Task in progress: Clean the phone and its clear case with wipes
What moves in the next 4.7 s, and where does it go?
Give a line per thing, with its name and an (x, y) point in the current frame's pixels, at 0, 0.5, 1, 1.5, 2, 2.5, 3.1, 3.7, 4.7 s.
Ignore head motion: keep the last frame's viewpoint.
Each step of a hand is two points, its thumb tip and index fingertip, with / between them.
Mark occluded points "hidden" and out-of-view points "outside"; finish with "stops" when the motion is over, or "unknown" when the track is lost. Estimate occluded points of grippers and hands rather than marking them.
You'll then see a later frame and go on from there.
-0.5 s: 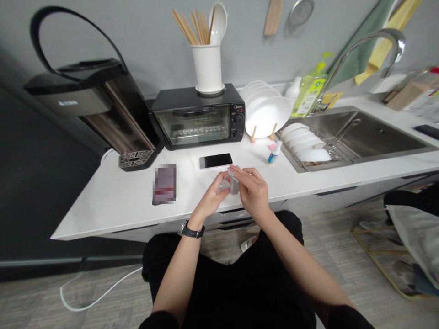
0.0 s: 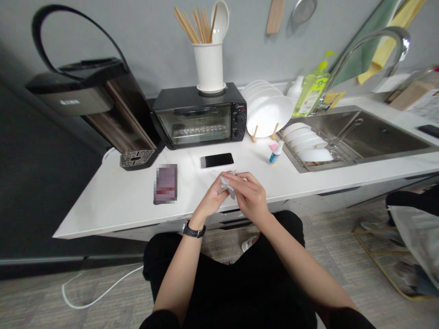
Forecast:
clear phone case: (226, 181) (225, 181) (228, 183) (225, 182) (226, 183) (225, 181) (225, 182) (215, 186) (227, 185)
white cleaning wipe: (228, 186) (225, 186) (236, 181) (223, 188) (233, 182) (222, 187) (225, 186) (251, 171) (250, 176)
left hand: (233, 189)/(233, 172) (233, 189)/(233, 172) (233, 191)/(236, 172) (234, 187)/(234, 173) (232, 191)/(234, 171) (235, 187)/(236, 173) (233, 190)/(234, 173) (223, 188)/(224, 171) (224, 165)/(223, 156)
right hand: (237, 185)/(222, 178) (234, 188)/(218, 178) (246, 181)/(231, 171) (231, 192)/(215, 181) (243, 181)/(228, 171) (230, 190)/(217, 181) (236, 188)/(220, 178) (257, 169)/(250, 162) (251, 171)/(247, 168)

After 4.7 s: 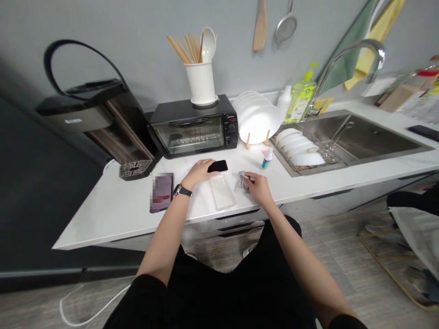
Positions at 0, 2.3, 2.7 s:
pink smartphone: (215, 166) (209, 156) (205, 156)
white cleaning wipe: (244, 182) (202, 160) (210, 151)
left hand: (218, 172)/(218, 163) (202, 149)/(213, 147) (196, 149)/(208, 144)
right hand: (244, 177)/(241, 174) (207, 161)/(198, 164) (216, 152)/(207, 154)

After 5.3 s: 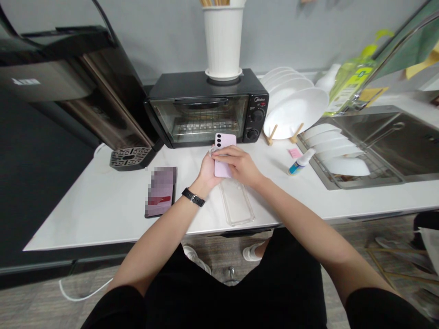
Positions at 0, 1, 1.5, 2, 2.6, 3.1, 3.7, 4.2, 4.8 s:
pink smartphone: (225, 155) (225, 155) (216, 150) (224, 155) (217, 151) (226, 155) (216, 151) (222, 154) (223, 155)
white cleaning wipe: (213, 152) (213, 149) (222, 144) (213, 150) (223, 143) (213, 147) (224, 142) (211, 152) (228, 137)
left hand: (216, 144)/(229, 141) (218, 143)/(229, 140) (205, 140)/(220, 133) (217, 143)/(228, 140) (207, 141)/(220, 134) (218, 144)/(229, 142) (205, 141)/(219, 135) (213, 144)/(227, 140) (214, 144)/(226, 140)
right hand: (226, 160)/(208, 159) (228, 162)/(209, 157) (233, 154)/(218, 151) (226, 161)/(210, 157) (232, 155)/(218, 150) (227, 161)/(209, 155) (233, 155)/(217, 149) (227, 164)/(206, 157) (236, 154)/(220, 143)

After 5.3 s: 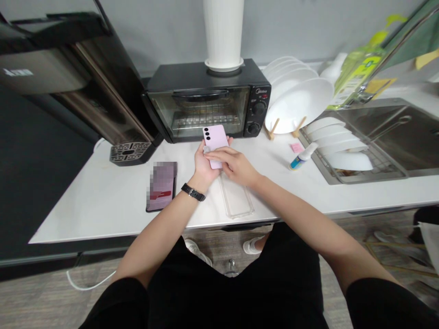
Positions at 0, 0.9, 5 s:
pink smartphone: (217, 146) (220, 148) (221, 156)
white cleaning wipe: (206, 151) (207, 148) (221, 145)
left hand: (208, 139)/(222, 131) (211, 138)/(224, 133) (223, 146)/(230, 150)
right hand: (224, 163)/(205, 158) (226, 163)/(207, 154) (232, 150)/(217, 147)

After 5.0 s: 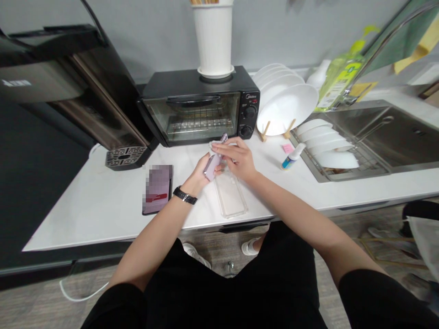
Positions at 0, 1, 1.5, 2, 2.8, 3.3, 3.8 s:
white cleaning wipe: (214, 147) (203, 165) (222, 139) (209, 160) (200, 166) (219, 143) (209, 156)
right hand: (225, 152)/(210, 149) (212, 168)/(199, 166) (232, 146)/(218, 136) (220, 156)/(207, 154) (212, 166)/(197, 165) (229, 150)/(212, 144) (220, 158)/(205, 155)

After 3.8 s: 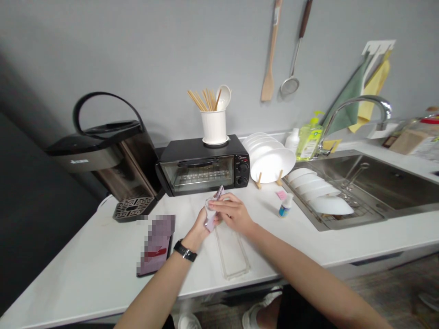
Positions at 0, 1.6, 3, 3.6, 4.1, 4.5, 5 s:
white cleaning wipe: (211, 208) (207, 214) (213, 204) (209, 209) (221, 194) (211, 209) (221, 194)
right hand: (221, 209)/(207, 208) (218, 212)/(204, 212) (225, 203)/(210, 204) (222, 207)/(207, 207) (230, 197)/(218, 193) (223, 208)/(208, 209) (232, 198)/(218, 193)

